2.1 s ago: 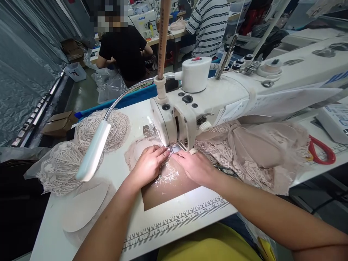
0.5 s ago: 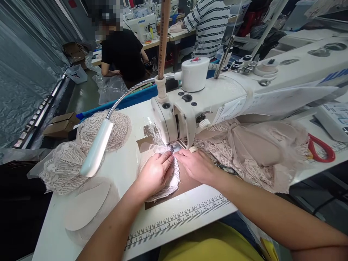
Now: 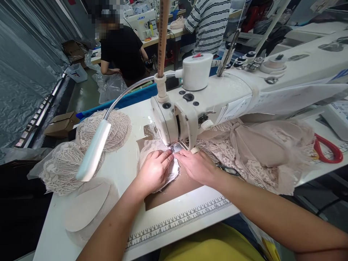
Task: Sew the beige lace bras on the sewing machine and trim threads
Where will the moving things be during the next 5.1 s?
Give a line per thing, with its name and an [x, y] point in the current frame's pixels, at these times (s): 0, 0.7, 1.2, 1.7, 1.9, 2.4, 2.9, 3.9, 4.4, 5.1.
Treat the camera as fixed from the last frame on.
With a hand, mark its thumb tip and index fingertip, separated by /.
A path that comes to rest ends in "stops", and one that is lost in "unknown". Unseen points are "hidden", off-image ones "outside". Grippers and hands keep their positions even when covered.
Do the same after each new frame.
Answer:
beige lace bra cup: [159, 165] [156, 157] [154, 156] [155, 156] [154, 155] [152, 155] [152, 155] [150, 154] [146, 153] [140, 155]
left hand: [169, 165]/[175, 156] [169, 164]/[174, 153] [171, 169]/[176, 159] [170, 168]/[176, 160] [172, 167]/[176, 158] [173, 170]/[177, 161] [172, 168]/[176, 161] [170, 165]/[175, 160] [164, 158]/[167, 150] [141, 162]/[137, 153]
right hand: [183, 159]/[176, 157] [183, 160]/[176, 158] [184, 158]/[176, 155] [183, 161]/[175, 158] [183, 159]/[175, 156] [184, 159]/[176, 157] [184, 161]/[176, 159] [184, 161]/[176, 159] [182, 160]/[177, 161] [183, 200]/[169, 199]

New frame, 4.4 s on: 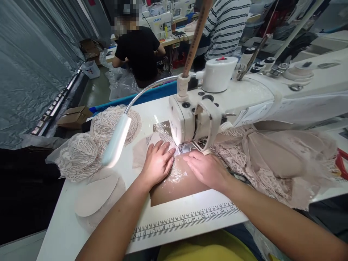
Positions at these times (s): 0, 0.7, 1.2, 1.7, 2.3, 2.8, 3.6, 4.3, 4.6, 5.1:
beige lace bra cup: [153, 151] [146, 154] [140, 150] stops
beige lace bra cup: [99, 196] [99, 196] [122, 214] [182, 194] [182, 188] [176, 182] [171, 178] [168, 173] stops
left hand: [172, 158]/[175, 149] [150, 158]/[146, 149] [102, 217]/[100, 217] [173, 167]/[171, 172] [183, 171]/[184, 162] [179, 167]/[180, 153] [181, 171]/[183, 163] [176, 166]/[182, 158] [178, 170]/[186, 162] [178, 167]/[185, 158]
right hand: [190, 161]/[185, 161] [189, 200]/[175, 197] [187, 186]/[178, 184] [190, 175]/[189, 178] [189, 165]/[186, 163] [190, 161]/[187, 160] [193, 162]/[186, 165] [193, 159]/[183, 157] stops

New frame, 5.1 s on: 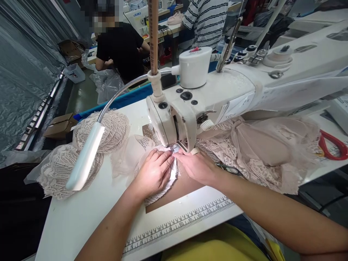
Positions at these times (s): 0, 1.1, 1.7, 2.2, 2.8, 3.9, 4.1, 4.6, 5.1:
beige lace bra cup: [160, 174] [157, 163] [154, 159] [154, 158] stops
left hand: [170, 169]/[176, 158] [167, 162]/[172, 154] [171, 171]/[176, 160] [167, 168]/[173, 164] [170, 167]/[175, 158] [172, 171]/[176, 158] [173, 172]/[176, 159] [170, 168]/[174, 158] [172, 168]/[174, 157]
right hand: [184, 159]/[175, 157] [183, 159]/[174, 158] [183, 160]/[174, 158] [185, 162]/[175, 160] [187, 160]/[175, 156] [185, 162]/[177, 161] [186, 166]/[176, 166] [186, 169]/[179, 170] [188, 167]/[180, 169]

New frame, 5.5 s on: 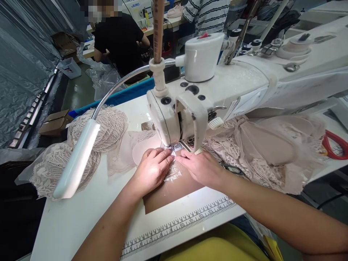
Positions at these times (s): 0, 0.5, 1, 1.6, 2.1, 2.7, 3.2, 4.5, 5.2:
beige lace bra cup: [152, 152] [149, 151] [157, 162] [161, 171] [161, 170] [158, 166] [159, 166] [156, 159] [149, 154]
left hand: [169, 164]/[175, 157] [167, 160]/[170, 154] [169, 169]/[166, 158] [175, 173]/[177, 160] [177, 181]/[177, 163] [173, 174]/[173, 179] [174, 172]/[176, 163] [165, 163]/[172, 154] [165, 159]/[163, 148]
right hand: [187, 161]/[178, 160] [187, 157]/[175, 154] [187, 155]/[178, 154] [186, 157]/[179, 157] [186, 160]/[179, 160] [181, 165]/[178, 166] [183, 168]/[186, 172] [179, 165]/[178, 163] [179, 163]/[174, 156]

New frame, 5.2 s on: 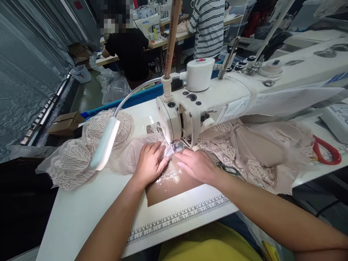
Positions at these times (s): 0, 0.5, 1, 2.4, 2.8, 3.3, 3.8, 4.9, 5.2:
beige lace bra cup: [125, 156] [125, 156] [125, 156] [125, 156] [125, 156] [125, 156] [125, 156] [145, 191] [151, 198]
beige lace bra cup: [153, 152] [159, 174] [163, 188] [166, 212] [171, 209] [173, 206] [171, 215] [209, 197] [208, 203]
dark metal thread snips: [229, 170] [211, 167] [212, 172] [171, 177] [175, 174] [178, 170] [187, 181] [209, 195] [173, 175]
left hand: [168, 158]/[166, 148] [164, 184]/[170, 188] [158, 173]/[154, 154] [167, 186]/[158, 194] [159, 188]/[162, 181] [143, 197]/[142, 200] [153, 193]/[148, 192] [148, 168]/[148, 171] [154, 170]/[152, 173]
right hand: [180, 162]/[176, 155] [215, 172]/[213, 173] [228, 180]/[209, 172] [167, 180]/[164, 180] [168, 179]/[168, 179] [173, 178]/[177, 179] [184, 190]/[185, 190] [210, 194]/[210, 203] [166, 185]/[167, 176]

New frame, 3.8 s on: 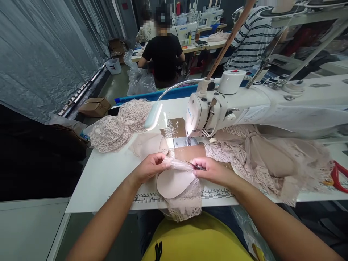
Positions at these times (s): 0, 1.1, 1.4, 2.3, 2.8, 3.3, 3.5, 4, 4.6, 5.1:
beige lace bra cup: [149, 146] [159, 168] [166, 171] [168, 179] [168, 179] [168, 180] [169, 183] [169, 177] [172, 177] [173, 176]
beige lace bra cup: [179, 187] [215, 183] [212, 188] stops
dark metal thread snips: [198, 167] [215, 182] [188, 158] [189, 154] [188, 156] [186, 154] [185, 158] [184, 156] [187, 150] [188, 156]
left hand: [171, 165]/[165, 166] [167, 149]/[165, 152] [174, 150]/[170, 153] [179, 158]/[179, 161] [180, 159]/[179, 163] [181, 159]/[179, 165] [177, 166]/[178, 165] [172, 160]/[171, 158] [180, 160]/[178, 161] [180, 158]/[177, 161]
right hand: [194, 173]/[194, 174] [216, 181]/[215, 187] [181, 163]/[182, 158] [186, 157]/[180, 154] [184, 160]/[181, 157] [182, 156]/[179, 154] [180, 160]/[178, 156] [178, 159]/[179, 161] [183, 152]/[180, 152] [183, 159]/[180, 156]

